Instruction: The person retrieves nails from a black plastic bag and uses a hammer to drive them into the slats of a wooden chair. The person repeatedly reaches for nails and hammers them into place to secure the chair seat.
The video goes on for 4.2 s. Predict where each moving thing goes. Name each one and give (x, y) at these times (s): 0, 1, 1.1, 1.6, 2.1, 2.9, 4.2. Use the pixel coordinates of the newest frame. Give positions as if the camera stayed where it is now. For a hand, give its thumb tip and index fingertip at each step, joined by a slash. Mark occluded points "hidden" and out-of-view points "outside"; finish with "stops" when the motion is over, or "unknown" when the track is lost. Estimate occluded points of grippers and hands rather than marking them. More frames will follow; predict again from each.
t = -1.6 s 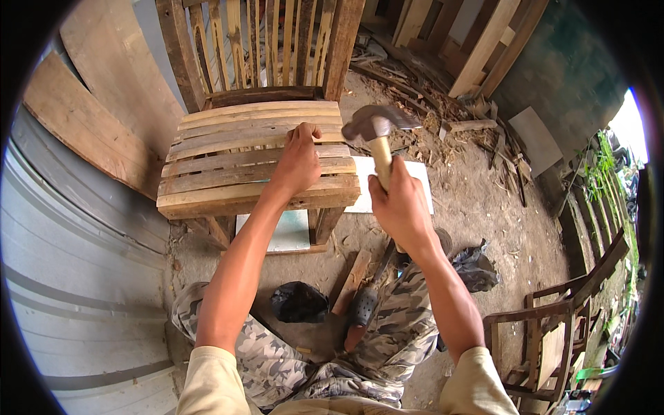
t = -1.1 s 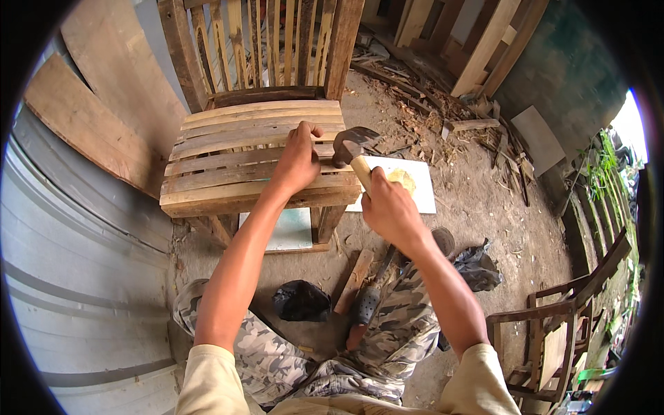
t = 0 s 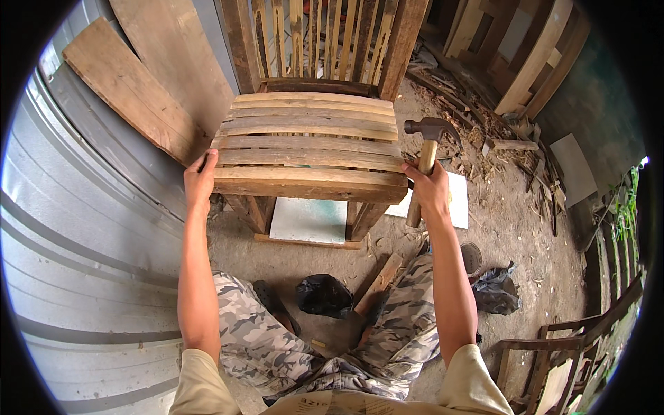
claw hammer with wooden handle: (426, 161) (401, 258) (386, 268) (367, 293) stops
slatted wooden chair: (309, 135) (311, 169) stops
left hand: (215, 148)/(215, 152) (270, 240)/(273, 241) (303, 264)/(302, 266) (319, 296)/(318, 293) (316, 293)/(317, 290) (318, 297)/(316, 290) (326, 292)/(326, 293)
right hand: (404, 165)/(412, 164) (389, 251)/(389, 249) (377, 260)/(374, 260) (355, 291)/(353, 296) (355, 299)/(355, 303) (354, 299)/(353, 303) (353, 294)/(353, 299)

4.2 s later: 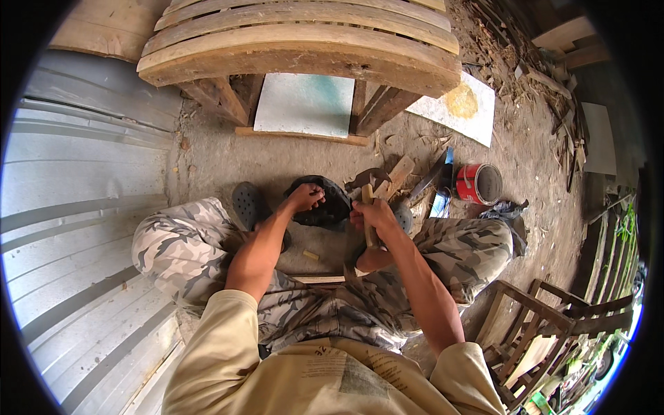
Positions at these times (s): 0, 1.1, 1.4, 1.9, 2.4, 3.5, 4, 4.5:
claw hammer with wooden handle: (368, 202) (371, 204) (361, 196) (380, 181) (379, 184) (378, 202) (376, 198) (373, 188)
small metal nail: hidden hidden (335, 190) (335, 179) (354, 185) hidden hidden (329, 188)
left hand: (323, 194)/(322, 196) (316, 194)/(319, 194) (327, 187)/(330, 187) (334, 169)/(339, 167) (351, 188)/(352, 183) (317, 197)/(312, 196) (316, 191)/(317, 192) (326, 177)/(329, 174)
right hand: (354, 203)/(354, 207) (357, 203)/(357, 209) (346, 200)/(347, 203) (363, 176)/(364, 175) (358, 187)/(367, 181) (365, 207)/(370, 209) (363, 203)/(368, 204) (357, 194)/(361, 195)

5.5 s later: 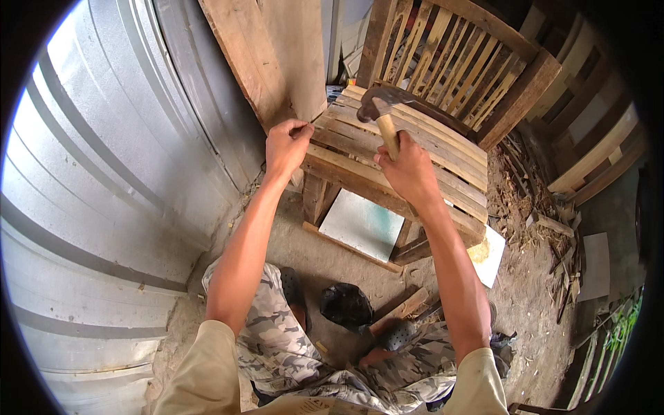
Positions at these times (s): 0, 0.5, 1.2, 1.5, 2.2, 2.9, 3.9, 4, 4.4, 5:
claw hammer with wooden handle: (388, 133) (372, 135) (371, 136) (371, 135) (369, 138) (372, 137) (355, 128) (355, 124) (358, 119) (354, 123)
small metal nail: (312, 124) (308, 129) (314, 130) (314, 126) (310, 128) (319, 132) (325, 134) stops
left hand: (310, 126)/(306, 126) (309, 131)/(304, 132) (312, 131)/(311, 128) (312, 129)/(311, 127) (308, 128)/(307, 127) (318, 132)/(316, 129) (325, 139)/(322, 134) stops
right hand: (378, 154)/(392, 147) (370, 158)/(384, 143) (371, 160)/(383, 143) (371, 159)/(383, 142) (366, 159)/(379, 143) (370, 159)/(383, 142) (347, 148)/(365, 142) (348, 145)/(366, 139) (356, 141)/(371, 136) (357, 143)/(367, 135)

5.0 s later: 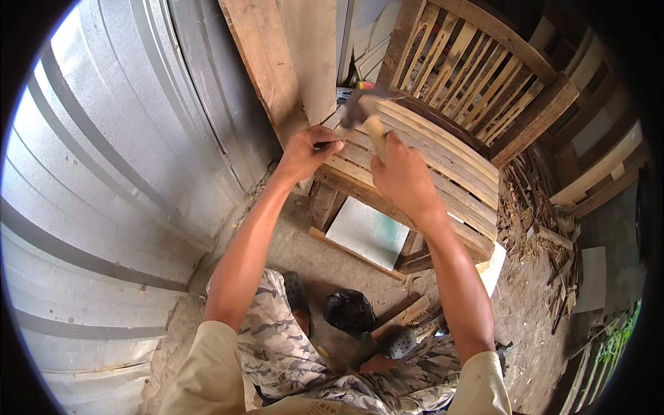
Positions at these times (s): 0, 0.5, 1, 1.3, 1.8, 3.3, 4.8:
claw hammer with wooden handle: (377, 135) (377, 141) (383, 137) (380, 139) (369, 136) (367, 135) (490, 276)
left hand: (343, 146)/(337, 141) (341, 146)/(337, 141) (330, 141)/(329, 141) (330, 140)/(327, 141) (327, 140)/(326, 142) (315, 132)/(325, 139) (430, 187)/(430, 164)
right hand: (379, 157)/(388, 148) (377, 166)/(387, 157) (381, 162)/(393, 154) (380, 161)/(393, 153) (376, 155)/(386, 148) (374, 169)/(381, 155) (479, 274)/(480, 280)

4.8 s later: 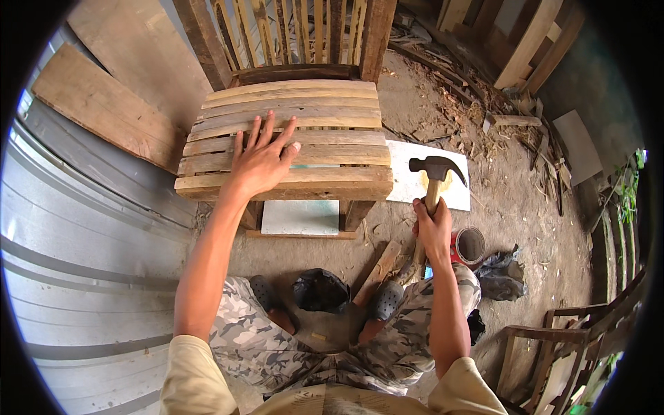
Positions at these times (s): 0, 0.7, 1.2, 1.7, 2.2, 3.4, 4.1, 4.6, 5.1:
claw hammer with wooden handle: (432, 197) (428, 219) (399, 252) (373, 278) (373, 278) (374, 275) (372, 274) (422, 215) (412, 132)
left hand: (295, 144)/(291, 121) (292, 137)/(284, 114) (314, 215)/(302, 192) (314, 286)/(313, 283) (314, 289)/(312, 286) (318, 278)/(321, 276) (327, 293)/(324, 295) (316, 280)/(314, 279) (168, 144)/(167, 145)
right hand: (416, 201)/(422, 207) (414, 224)/(420, 231) (394, 264)/(402, 265) (377, 294)/(384, 286) (382, 290)/(371, 279) (382, 288)/(383, 281) (386, 289)/(381, 282) (408, 223)/(416, 231) (391, 136)/(399, 138)

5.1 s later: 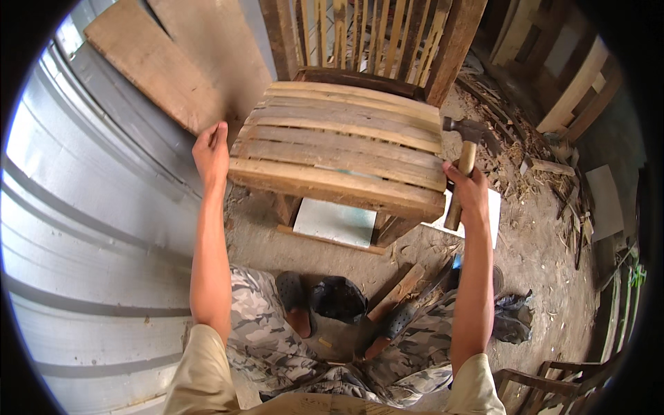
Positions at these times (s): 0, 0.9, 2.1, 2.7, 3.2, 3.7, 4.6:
claw hammer with wooden handle: (465, 166) (462, 172) (464, 188) (468, 194) (469, 194) (468, 166) (463, 158)
left hand: (225, 124)/(223, 125) (231, 131)/(233, 133) (428, 154)/(425, 150) (422, 158)/(418, 152) stops
right hand: (446, 166)/(452, 169) (446, 168)/(448, 171) (451, 183)/(447, 184) (454, 189)/(451, 191) (454, 191)/(453, 194) (460, 180)/(471, 186) (455, 174)/(470, 177)

